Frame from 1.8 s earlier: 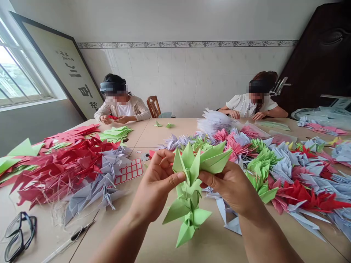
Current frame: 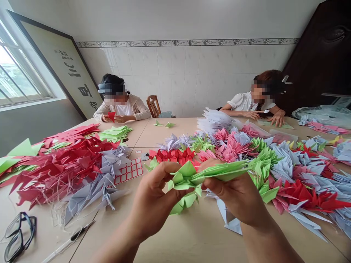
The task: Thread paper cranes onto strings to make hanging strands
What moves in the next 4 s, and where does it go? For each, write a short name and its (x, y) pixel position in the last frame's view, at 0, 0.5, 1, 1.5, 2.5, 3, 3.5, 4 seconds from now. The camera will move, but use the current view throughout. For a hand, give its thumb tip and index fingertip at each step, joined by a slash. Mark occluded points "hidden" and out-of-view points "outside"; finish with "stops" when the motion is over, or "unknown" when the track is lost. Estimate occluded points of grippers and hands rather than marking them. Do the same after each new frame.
strand of green paper cranes: (196, 181) (197, 193) (196, 196) (193, 196) (189, 188) (189, 186) (186, 190) (188, 188)
left hand: (191, 186)/(189, 177) (174, 189)/(193, 173) (179, 193)/(189, 179) (190, 184)/(188, 180) (187, 179)/(186, 175) (183, 182)/(187, 182) (188, 177)/(186, 165) (187, 171)/(187, 177)
right hand: (200, 178)/(197, 185) (219, 179)/(209, 186) (217, 182)/(207, 186) (196, 187)/(195, 189) (211, 152)/(208, 157) (217, 153)/(212, 153) (200, 172)/(191, 167) (183, 179)/(196, 181)

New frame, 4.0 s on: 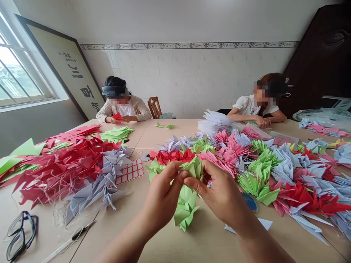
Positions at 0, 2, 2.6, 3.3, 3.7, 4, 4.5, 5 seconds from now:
strand of green paper cranes: (189, 188) (201, 183) (197, 179) (192, 195) (192, 187) (192, 189) (186, 186) (188, 190)
left hand: (188, 171)/(188, 178) (201, 189)/(191, 178) (185, 171)/(184, 159) (185, 176)/(187, 164) (189, 174)/(189, 169) (172, 167)/(186, 173) (175, 165)/(185, 157) (194, 200)/(195, 164)
right hand: (184, 179)/(197, 181) (240, 157)/(228, 154) (241, 163)/(230, 157) (198, 192)/(194, 184) (193, 183)/(190, 174) (196, 176)/(199, 174) (199, 189)/(205, 178) (196, 182)/(192, 163)

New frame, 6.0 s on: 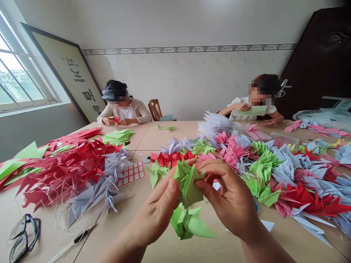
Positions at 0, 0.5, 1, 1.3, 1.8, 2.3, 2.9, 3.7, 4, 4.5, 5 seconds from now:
strand of green paper cranes: (189, 194) (185, 187) (188, 194) (189, 191) (198, 191) (196, 189) (216, 179) (228, 171) (224, 174) (237, 182) (239, 185)
right hand: (197, 181)/(199, 177) (202, 188)/(211, 189) (196, 181)/(195, 181) (191, 186)/(194, 182) (195, 186)/(206, 203) (200, 173)/(201, 187) (246, 141)/(220, 154) (261, 146)/(237, 159) (255, 154)/(231, 171) (280, 158)/(252, 183) (271, 160)/(245, 190)

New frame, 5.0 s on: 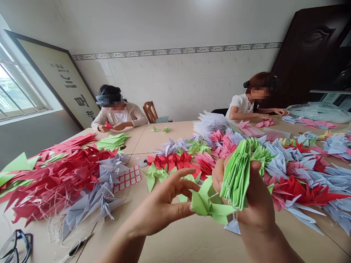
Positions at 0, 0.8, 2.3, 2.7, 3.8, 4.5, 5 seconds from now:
strand of green paper cranes: (228, 184) (216, 181) (194, 186) (200, 192) (203, 176) (201, 170) (214, 176)
left hand: (198, 207)/(196, 170) (186, 194)/(185, 190) (173, 193)/(179, 187) (183, 199)/(176, 175) (187, 194)/(198, 189) (172, 179)/(176, 175) (174, 182)/(178, 179)
right hand: (252, 158)/(232, 189) (240, 166)/(218, 170) (204, 200)/(201, 189) (207, 199)/(206, 190) (208, 161)/(202, 168) (210, 170)/(211, 173) (241, 177)/(227, 170)

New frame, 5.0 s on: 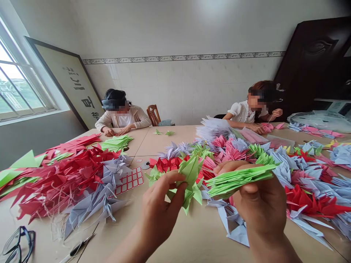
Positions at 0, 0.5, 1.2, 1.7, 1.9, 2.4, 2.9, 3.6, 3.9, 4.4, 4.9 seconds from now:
strand of green paper cranes: (219, 180) (224, 183) (223, 198) (201, 179) (203, 181) (198, 183) (194, 186) (178, 178) (180, 177) (182, 176) (193, 176)
left hand: (179, 185)/(183, 182) (177, 196)/(186, 195) (171, 189)/(177, 187) (183, 192)/(191, 186) (187, 195)/(193, 187) (199, 195)/(191, 184) (193, 192)/(191, 173) (171, 175)/(170, 159) (173, 178)/(171, 161) (180, 184)/(176, 161) (188, 193)/(187, 163)

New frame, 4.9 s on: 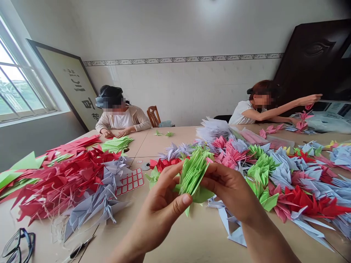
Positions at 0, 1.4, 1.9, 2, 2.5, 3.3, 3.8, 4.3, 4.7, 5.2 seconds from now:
strand of green paper cranes: (194, 177) (197, 183) (196, 180) (195, 182) (189, 175) (182, 175) (179, 175) (180, 175) (184, 171) (184, 178)
left hand: (189, 194)/(187, 164) (185, 185)/(190, 169) (187, 190)/(187, 168) (185, 189)/(185, 168) (178, 185)/(171, 160) (174, 181)/(168, 158) (173, 181)/(166, 158) (168, 172)/(157, 152) (173, 182)/(162, 159) (171, 171)/(158, 151)
right hand: (197, 179)/(195, 177) (201, 184)/(202, 181) (201, 184)/(208, 174) (199, 185)/(203, 170) (198, 179)/(201, 162) (188, 181)/(190, 164) (184, 186)/(186, 170) (193, 185)/(193, 182) (198, 177)/(197, 174) (197, 191)/(197, 191)

